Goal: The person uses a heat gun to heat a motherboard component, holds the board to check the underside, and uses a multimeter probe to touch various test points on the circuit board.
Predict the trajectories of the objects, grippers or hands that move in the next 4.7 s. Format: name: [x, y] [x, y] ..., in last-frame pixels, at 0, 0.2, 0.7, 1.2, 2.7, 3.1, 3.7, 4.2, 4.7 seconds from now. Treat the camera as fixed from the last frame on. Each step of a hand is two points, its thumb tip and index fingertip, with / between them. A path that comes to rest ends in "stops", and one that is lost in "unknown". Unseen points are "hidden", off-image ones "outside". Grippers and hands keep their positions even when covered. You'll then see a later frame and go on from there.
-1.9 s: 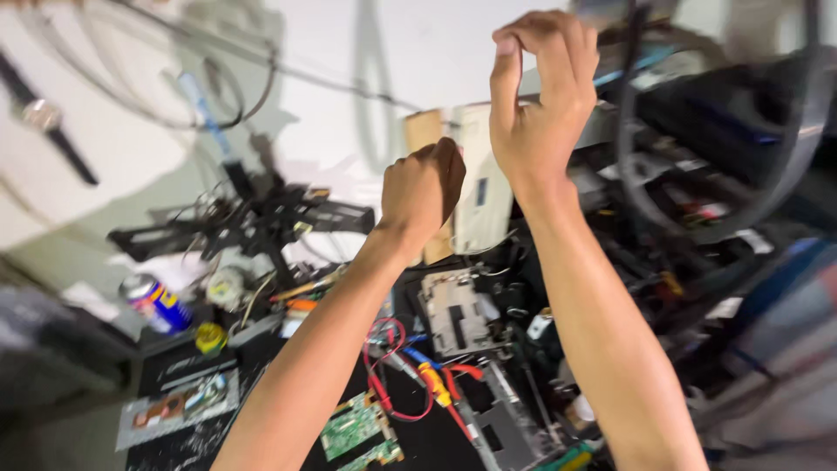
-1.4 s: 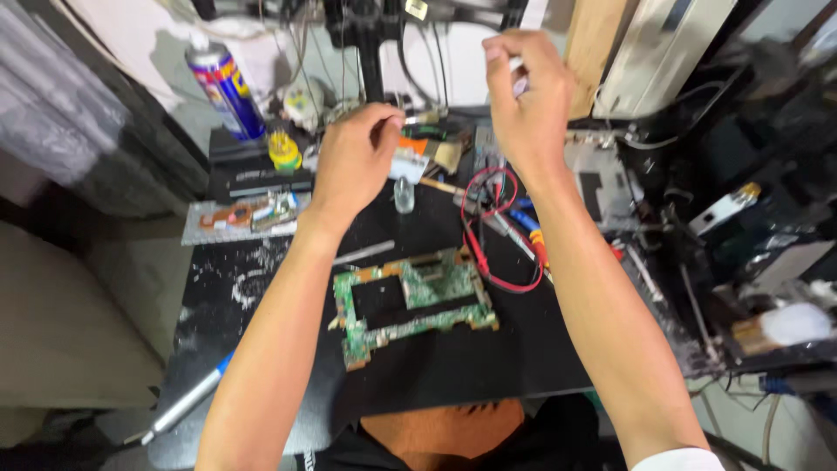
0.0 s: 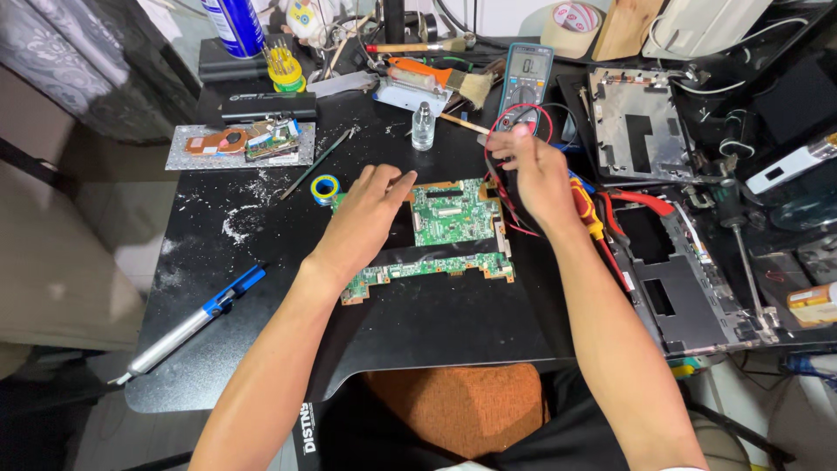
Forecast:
green laptop motherboard: [432, 233] [429, 220] [409, 218] [401, 218] [461, 156] [431, 135] [431, 139] [435, 139] [428, 147]
left hand: [390, 208]/[413, 175] [391, 199]/[408, 164] [393, 193]/[406, 159] [391, 190]/[402, 158] [345, 140]/[406, 156] [349, 140]/[352, 112] [388, 165]/[339, 118] [385, 164]/[337, 116] [354, 151]/[336, 112]
right hand: [515, 132]/[494, 140] [517, 127]/[490, 137] [428, 207]/[449, 133] [414, 215]/[431, 145] [531, 135]/[536, 121] [513, 146]/[520, 128] [486, 156]/[513, 137] [494, 151]/[513, 136] [508, 144]/[518, 148]

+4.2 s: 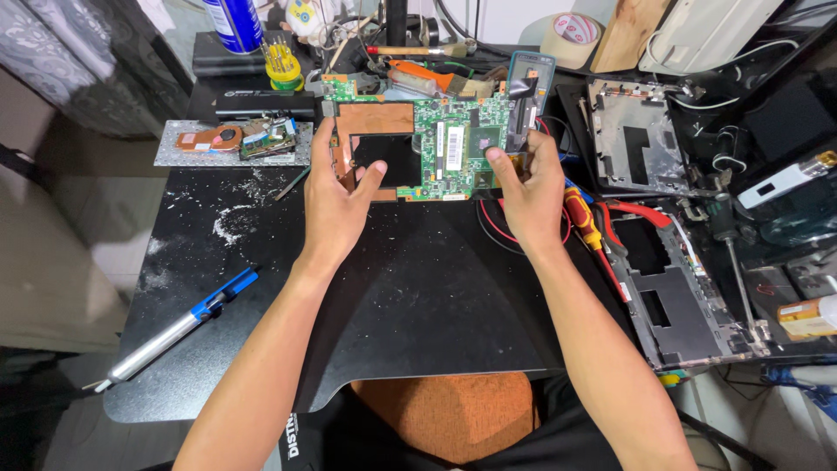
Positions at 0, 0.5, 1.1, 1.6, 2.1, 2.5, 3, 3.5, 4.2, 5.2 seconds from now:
green laptop motherboard: [429, 141] [422, 150] [421, 147] [390, 117] [371, 126] [371, 129] [367, 131] [368, 133] [373, 135] [355, 140]
left hand: [380, 165]/[329, 116] [347, 152]/[327, 111] [341, 143]/[312, 104] [343, 155]/[380, 118] [338, 170]/[390, 144] [328, 171]/[394, 148] [287, 153]/[381, 139] [278, 146]/[379, 132] [263, 147]/[409, 128] [286, 159]/[391, 117]
right hand: [491, 151]/[511, 136] [505, 144]/[515, 148] [513, 143]/[509, 145] [492, 159]/[475, 147] [468, 186]/[460, 180] [462, 190]/[459, 181] [445, 221]/[436, 169] [441, 227]/[429, 174] [434, 238]/[427, 183] [489, 189]/[508, 161]

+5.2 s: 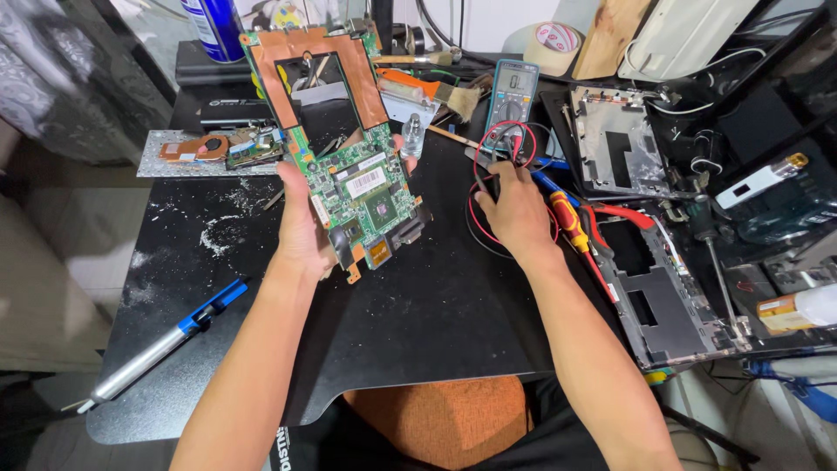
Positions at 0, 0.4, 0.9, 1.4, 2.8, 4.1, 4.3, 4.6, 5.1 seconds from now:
green laptop motherboard: [344, 150] [368, 164] [391, 172] [385, 173] [350, 152] stops
red multimeter probe: hidden [499, 207] [490, 204] [496, 201] [486, 199] [472, 199] stops
black multimeter probe: [485, 187] [494, 161] [489, 192] [484, 170] [456, 144] stops
left hand: [275, 170]/[379, 127] [294, 165]/[397, 135] [293, 155]/[429, 151] [289, 154]/[420, 147] [254, 148]/[379, 118] stops
right hand: [477, 197]/[496, 169] [484, 169]/[480, 161] [513, 150]/[482, 173] [508, 155]/[488, 156] [553, 147]/[489, 167] [447, 206]/[449, 197] stops

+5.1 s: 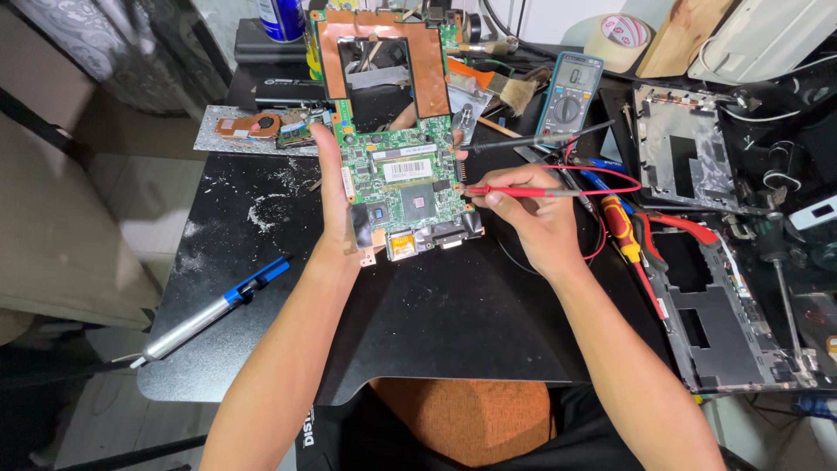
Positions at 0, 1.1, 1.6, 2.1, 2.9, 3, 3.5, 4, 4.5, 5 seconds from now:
green laptop motherboard: [398, 137] [403, 142] [403, 142] [400, 142] [404, 143] [404, 145] [426, 154] [458, 169] stops
red multimeter probe: [518, 191] [510, 205] [510, 205] [509, 207] [515, 207] [509, 211] [488, 219] [477, 215] [476, 217] [471, 228]
black multimeter probe: [513, 143] [517, 155] [517, 155] [514, 149] [514, 160] [514, 161] [530, 188] [562, 226] stops
left hand: [306, 124]/[431, 103] [323, 126]/[432, 109] [322, 126]/[433, 110] [325, 125]/[422, 106] [322, 128]/[432, 110] [323, 128]/[432, 110] [346, 138]/[452, 127] [391, 151]/[477, 154] [391, 152]/[481, 157] [385, 147]/[479, 156]
right hand: [490, 196]/[494, 187] [477, 209]/[483, 201] [478, 209]/[483, 202] [478, 210]/[483, 202] [484, 206]/[489, 199] [481, 210]/[486, 203] [467, 220]/[469, 206] [470, 222]/[469, 204] [467, 225]/[467, 202] [468, 230]/[468, 216]

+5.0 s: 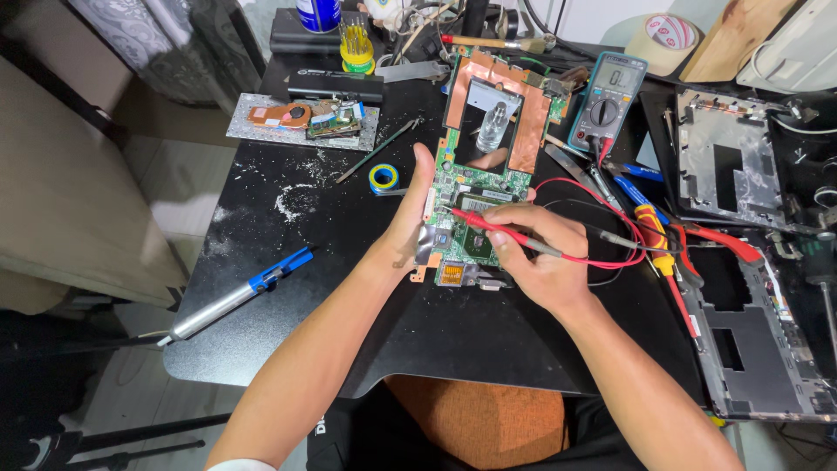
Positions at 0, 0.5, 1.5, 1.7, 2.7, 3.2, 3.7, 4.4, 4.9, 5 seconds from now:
green laptop motherboard: [483, 171] [482, 170] [476, 168] [474, 164] [455, 151] [441, 141] stops
red multimeter probe: [498, 229] [499, 229] [500, 239] [510, 235] [531, 199] [524, 213] [505, 215] [494, 218] [520, 200] [520, 200]
black multimeter probe: [592, 230] [590, 228] [577, 211] [577, 211] [593, 191] [555, 166] stops
left hand: [415, 143]/[509, 154] [417, 145]/[508, 155] [405, 140]/[500, 147] [399, 136]/[501, 140] [374, 121]/[493, 122] [350, 116]/[477, 106] stops
right hand: [495, 231]/[496, 216] [492, 232]/[491, 215] [494, 232]/[497, 225] [504, 223]/[507, 222] [540, 213]/[535, 187] [532, 208]/[522, 192] [485, 233]/[477, 199] [473, 247]/[467, 209] [488, 214]/[500, 191] [488, 215]/[500, 191]

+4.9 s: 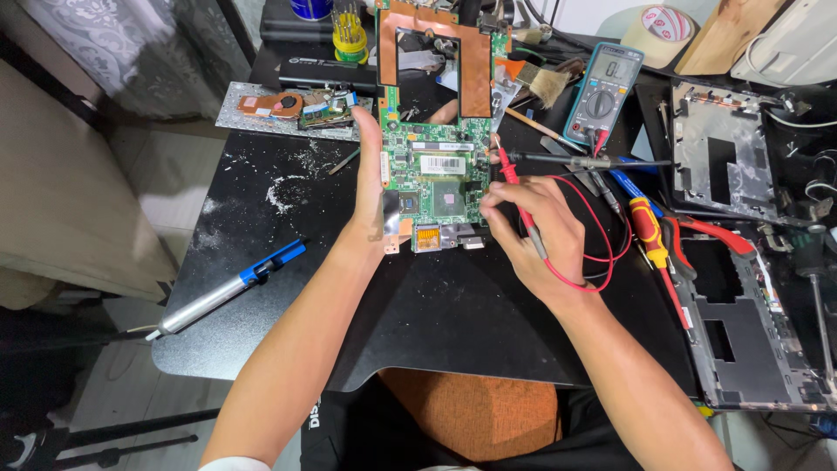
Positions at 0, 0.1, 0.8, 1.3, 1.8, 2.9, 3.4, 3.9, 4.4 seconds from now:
green laptop motherboard: [437, 135] [435, 134] [441, 137] [445, 141] [447, 141] [466, 154] [458, 160] [460, 165] [469, 173]
red multimeter probe: [518, 194] [518, 194] [532, 203] [511, 208] [505, 219] [501, 208] [493, 204] [491, 201] [523, 198]
black multimeter probe: [552, 158] [552, 157] [553, 173] [560, 179] [561, 180] [576, 215] [583, 217] [580, 214] [589, 210]
left hand: [350, 107]/[469, 101] [348, 108]/[469, 100] [352, 111]/[474, 103] [362, 116]/[475, 110] [363, 114]/[479, 111] [400, 127]/[490, 128] [398, 126]/[491, 132] [399, 127]/[487, 136] [423, 145]/[483, 147]
right hand: [485, 208]/[497, 185] [485, 209]/[497, 184] [511, 203]/[502, 181] [503, 210]/[490, 189] [496, 218]/[491, 202] [489, 217]/[491, 190] [487, 213]/[488, 187] [484, 215]/[481, 189] [508, 200]/[505, 186]

